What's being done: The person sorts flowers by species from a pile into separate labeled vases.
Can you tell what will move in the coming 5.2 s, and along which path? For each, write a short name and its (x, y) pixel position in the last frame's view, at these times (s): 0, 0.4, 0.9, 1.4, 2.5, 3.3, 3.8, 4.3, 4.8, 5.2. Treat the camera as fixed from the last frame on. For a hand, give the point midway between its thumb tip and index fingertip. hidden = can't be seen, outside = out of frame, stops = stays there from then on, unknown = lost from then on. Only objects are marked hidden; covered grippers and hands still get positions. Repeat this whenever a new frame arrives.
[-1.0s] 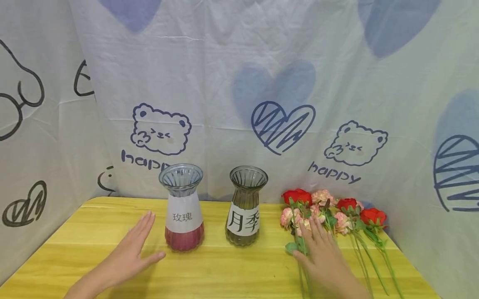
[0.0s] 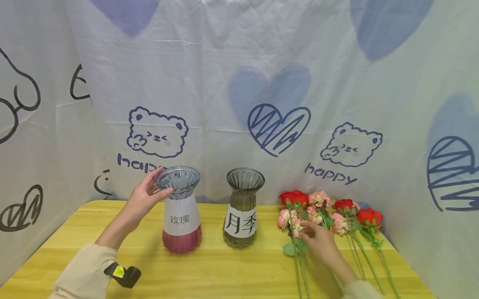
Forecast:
small red rose with bare stem: (287, 200) (287, 200) (287, 201) (286, 198) (326, 184) (353, 166) (343, 150) (340, 141) (326, 137) (312, 137)
right hand: (295, 225) (292, 226) (289, 228) (288, 226) (297, 209) (312, 185) (305, 168) (295, 156) (281, 148) (269, 147)

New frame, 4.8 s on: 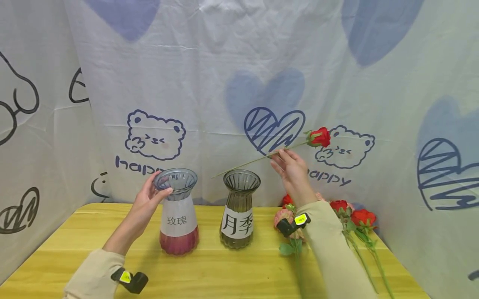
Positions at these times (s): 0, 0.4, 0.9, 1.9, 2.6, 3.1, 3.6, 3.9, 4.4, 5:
small red rose with bare stem: (318, 138) (305, 138) (292, 137) (259, 124) (202, 109) (185, 147) stops
right hand: (276, 150) (264, 149) (251, 146) (225, 146) (194, 151) (197, 155) (217, 154) (240, 157) (267, 166) (286, 182)

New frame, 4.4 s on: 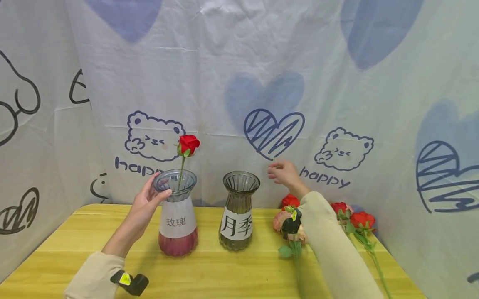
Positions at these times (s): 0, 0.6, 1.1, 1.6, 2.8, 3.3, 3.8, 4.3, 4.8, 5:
large red rose with leafy stem: (290, 202) (290, 202) (290, 202) (290, 202) (290, 202) (292, 202) (293, 200) (302, 183) (318, 175) (325, 173)
right hand: (266, 167) (285, 183) (301, 207) (303, 219) (305, 238) (306, 238) (307, 230) (308, 225) (308, 219) (309, 216)

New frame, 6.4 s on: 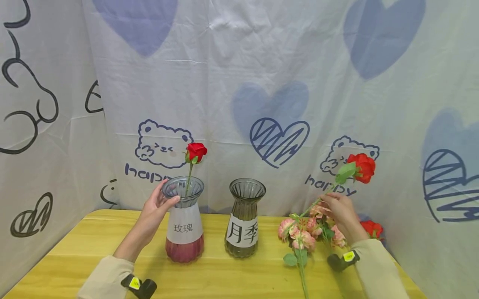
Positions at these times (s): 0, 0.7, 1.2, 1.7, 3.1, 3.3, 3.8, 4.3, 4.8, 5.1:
large red rose with leafy stem: (361, 169) (358, 153) (354, 143) (330, 134) (291, 137) (287, 134) (255, 107) (203, 95) (191, 117) (176, 147)
right hand: (314, 193) (309, 174) (300, 163) (277, 157) (237, 156) (234, 155) (216, 152) (197, 155) (193, 158) (196, 159)

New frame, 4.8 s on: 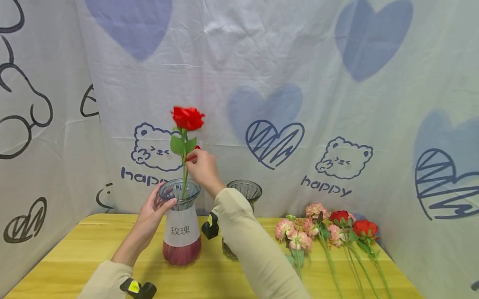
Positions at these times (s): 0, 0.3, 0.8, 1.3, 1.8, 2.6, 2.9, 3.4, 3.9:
large red rose with leafy stem: (187, 120) (172, 149) stops
right hand: (189, 161) (193, 161) (202, 161) (222, 159) (250, 148) (278, 168) (294, 180) (315, 200) (329, 226)

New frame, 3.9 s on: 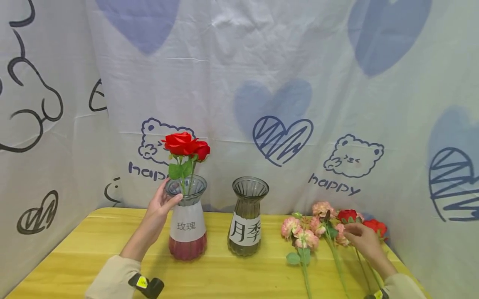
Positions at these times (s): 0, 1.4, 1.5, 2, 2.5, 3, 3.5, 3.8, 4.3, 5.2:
small red rose with thin stem: (347, 217) (347, 217) (347, 217) (351, 210) (354, 203) (357, 195) (377, 183) (391, 191) (393, 189) (375, 154)
right hand: (337, 225) (349, 252) (349, 254) unknown

